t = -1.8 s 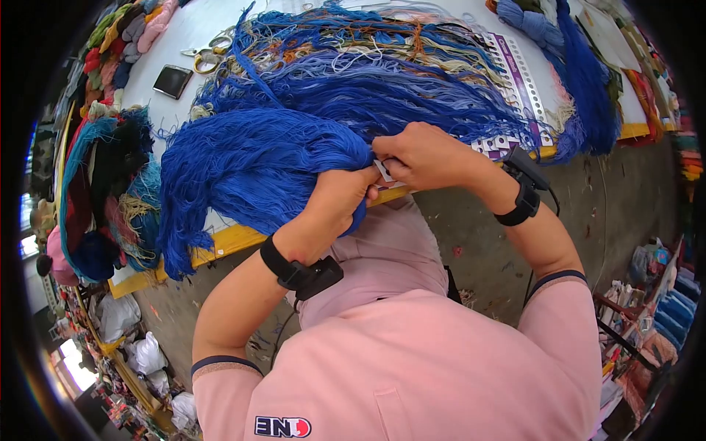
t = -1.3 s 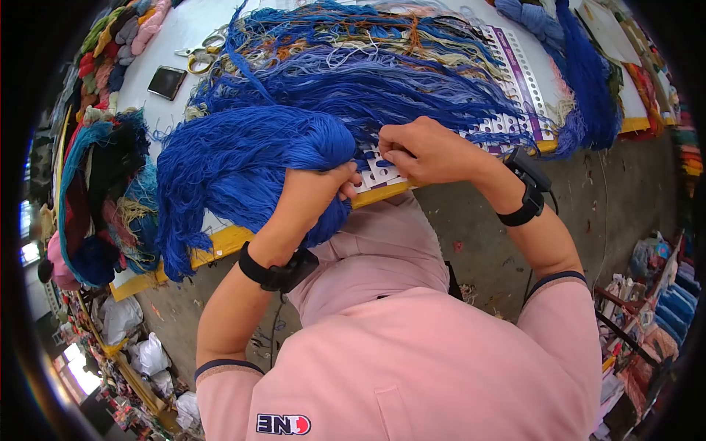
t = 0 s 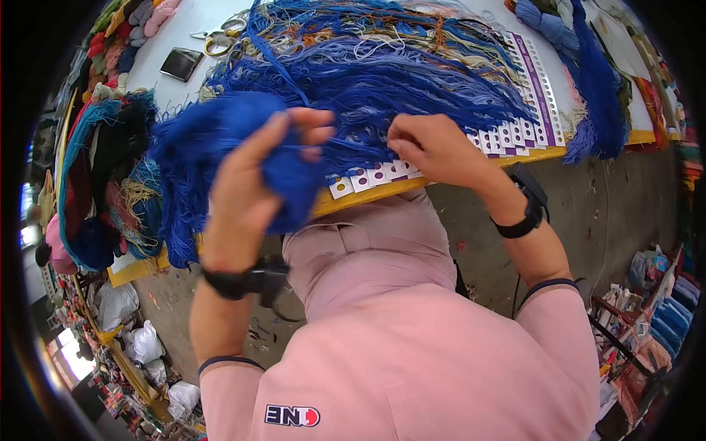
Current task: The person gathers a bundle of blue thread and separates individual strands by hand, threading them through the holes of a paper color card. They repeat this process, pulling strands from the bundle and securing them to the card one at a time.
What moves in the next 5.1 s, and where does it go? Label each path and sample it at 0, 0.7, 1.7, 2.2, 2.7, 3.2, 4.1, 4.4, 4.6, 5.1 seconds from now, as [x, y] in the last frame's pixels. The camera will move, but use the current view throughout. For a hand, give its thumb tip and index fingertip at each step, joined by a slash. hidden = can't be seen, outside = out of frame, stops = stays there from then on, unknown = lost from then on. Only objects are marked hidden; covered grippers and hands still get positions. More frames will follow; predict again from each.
large bundle of blue thread: [226, 149] [254, 154] [254, 152] [253, 152] [253, 154] [217, 154] [278, 135] [281, 143] stops
blue thread strand: hidden hidden hidden hidden [360, 161] [329, 112] [507, 137] [510, 137] [516, 135] [508, 129]
left hand: [284, 113]/[310, 112] [342, 147]/[345, 126] [347, 161]/[347, 131] [347, 162]/[348, 132] [348, 161]/[349, 133] [145, 141]/[164, 101] [397, 137]/[404, 139] [423, 159]/[420, 159] [418, 162]/[416, 162] [409, 150]/[408, 153]
right hand: [395, 139]/[397, 139] [362, 157]/[361, 160] [375, 143]/[370, 151] [376, 143]/[370, 152] [358, 166]/[356, 171] [437, 120]/[422, 127] [439, 143]/[440, 143] [433, 145]/[435, 146] stops

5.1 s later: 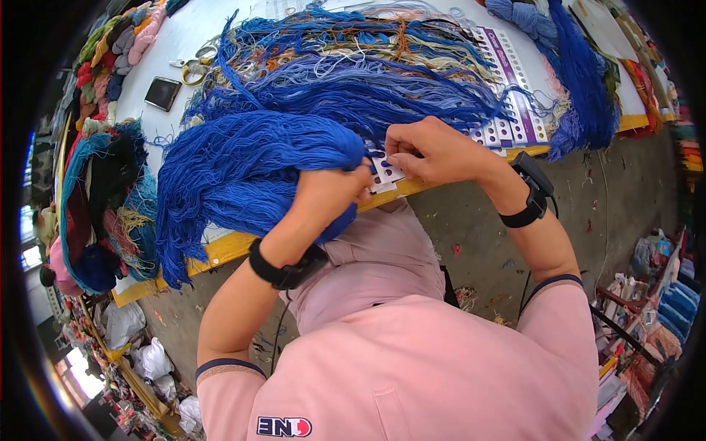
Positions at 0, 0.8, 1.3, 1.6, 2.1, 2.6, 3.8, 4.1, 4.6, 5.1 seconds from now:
large bundle of blue thread: [252, 171] [244, 168] [175, 194] [220, 183] [218, 188] [217, 187] [206, 202] [176, 195] [263, 153] [270, 153]
blue thread strand: [474, 132] [370, 159] [271, 158] hidden hidden hidden hidden hidden hidden hidden
blue thread strand: hidden hidden hidden hidden hidden hidden [296, 168] [400, 99] [495, 136] [497, 131]
left hand: [372, 166]/[373, 169] [333, 149]/[333, 144] [130, 167]/[146, 157] [281, 156]/[310, 144] [295, 177]/[302, 155] [295, 181]/[305, 158] [159, 185]/[171, 180] [82, 224]/[83, 195] [367, 148]/[380, 156] [396, 158]/[400, 161]
right hand: [398, 159]/[397, 157] [392, 161]/[400, 169] [387, 164]/[390, 166] [326, 173]/[329, 172] [319, 174]/[321, 180] [327, 165]/[323, 174] [355, 183]/[355, 184] [609, 84]/[607, 89] [420, 154]/[422, 152] [417, 150]/[414, 148]

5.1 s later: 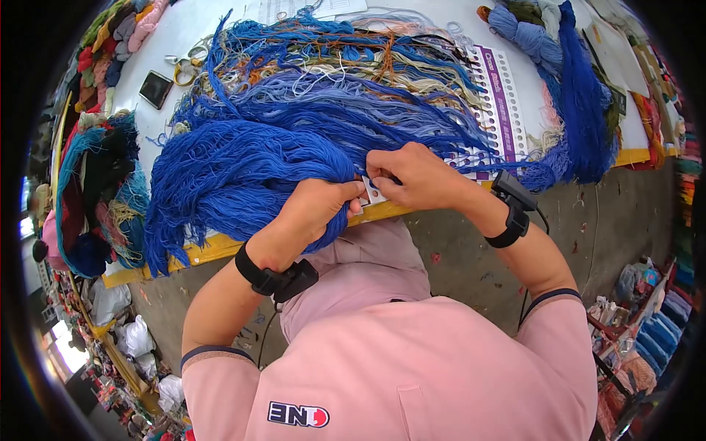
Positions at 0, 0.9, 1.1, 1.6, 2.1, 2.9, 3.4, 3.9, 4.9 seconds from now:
large bundle of blue thread: [243, 176] [250, 179] [230, 172] [198, 180] [237, 176] [235, 177] [236, 176] [236, 178] [223, 177]
blue thread strand: [469, 169] [378, 181] [333, 179] hidden hidden hidden hidden hidden hidden
blue thread strand: hidden hidden hidden hidden hidden hidden hidden [340, 173] [328, 163]
left hand: [362, 187]/[366, 190] [364, 191]/[364, 190] [267, 163]/[268, 165] [247, 151]/[279, 148] [307, 157]/[329, 147] [318, 178]/[330, 157] [319, 179]/[332, 157] [319, 181]/[327, 156] [277, 186]/[289, 176]
right hand: [382, 182]/[380, 179] [375, 183]/[381, 185] [379, 187]/[382, 189] [366, 181]/[371, 183] [332, 176]/[336, 180] [347, 168]/[343, 183] [349, 169]/[344, 181] [329, 183]/[332, 181] [359, 178]/[354, 182]

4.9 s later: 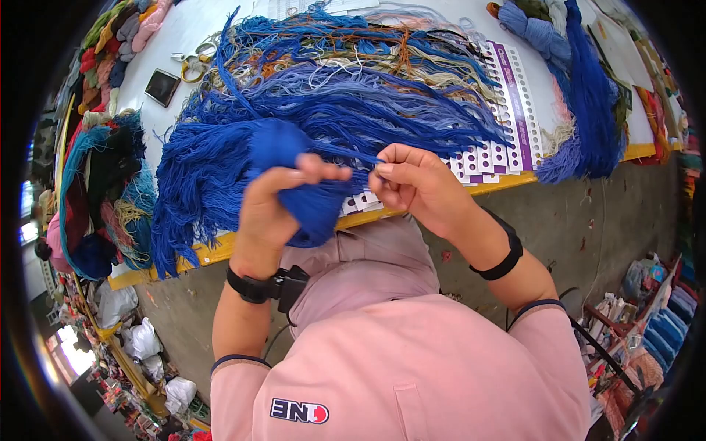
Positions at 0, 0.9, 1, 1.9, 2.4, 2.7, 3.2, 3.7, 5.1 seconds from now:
large bundle of blue thread: [240, 168] [253, 162] [258, 163] [271, 161] [268, 155] [189, 171] [264, 169] [257, 172] [264, 170]
blue thread strand: [351, 154] [496, 142] [499, 141] [499, 152] [393, 170] [297, 162] hidden hidden hidden
left hand: [298, 178]/[312, 167] [360, 165]/[375, 166] [380, 171]/[393, 173] [386, 170]/[384, 169] [350, 149]/[350, 152] [130, 147]/[136, 147] [349, 153]/[378, 148] [333, 150]/[364, 144] [362, 182]/[361, 151]
right hand: [383, 169]/[377, 174] [430, 169]/[430, 166] [426, 168]/[427, 166] [419, 175]/[420, 168] [422, 175]/[429, 175] [422, 173]/[425, 175] [365, 180]/[367, 181] [381, 171]/[379, 179] [370, 175]/[369, 176]

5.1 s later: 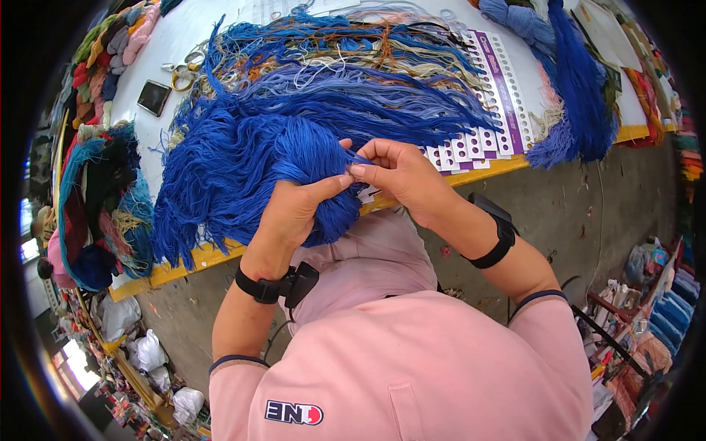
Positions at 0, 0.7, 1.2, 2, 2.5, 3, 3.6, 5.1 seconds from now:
large bundle of blue thread: [252, 168] [175, 204] [265, 156] [273, 160] [265, 163] [270, 158] [194, 167] [250, 168]
blue thread strand: [360, 160] [496, 129] [507, 152] [508, 152] [509, 155] [399, 159] [296, 148] hidden
left hand: [348, 174]/[347, 144] [77, 220]/[79, 201] [389, 161]/[396, 161] [406, 166]/[407, 170] [398, 160]/[396, 165] [383, 145]/[386, 150] [123, 140]/[129, 135] [343, 170]/[340, 134]
right hand: [355, 166]/[355, 168] [649, 151]/[650, 154] [424, 158]/[427, 158] [422, 160]/[419, 155] [423, 162]/[421, 159] [419, 168]/[423, 164] [420, 162]/[424, 167] [373, 159]/[373, 166]

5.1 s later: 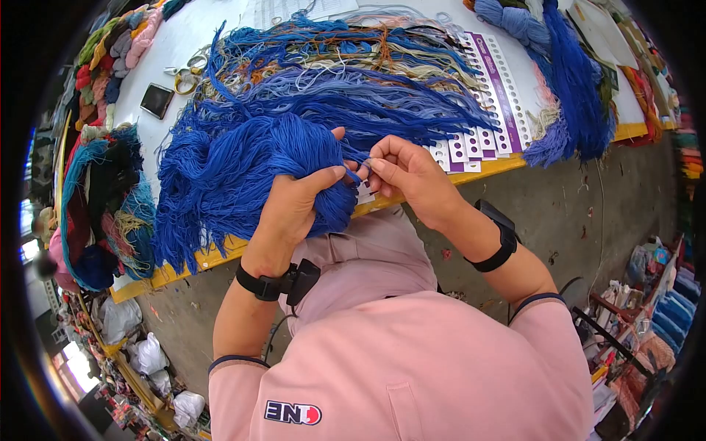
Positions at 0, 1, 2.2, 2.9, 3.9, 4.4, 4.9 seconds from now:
large bundle of blue thread: [252, 168] [252, 170] [183, 180] [271, 153] [284, 152] [280, 149] [268, 155]
blue thread strand: hidden [359, 159] [414, 119] [485, 136] [498, 138] [431, 159] [422, 146]
left hand: [343, 170]/[340, 135] [347, 170]/[341, 135] [95, 187]/[105, 158] [390, 151]/[402, 153] [418, 161]/[418, 164] [393, 135]/[392, 140] [418, 153]/[419, 156]
right hand: [372, 158]/[372, 165] [363, 165]/[366, 173] [575, 119]/[570, 123] [430, 156]/[435, 158] [432, 158]/[431, 157] [431, 170]/[435, 160] [427, 151]/[433, 158]

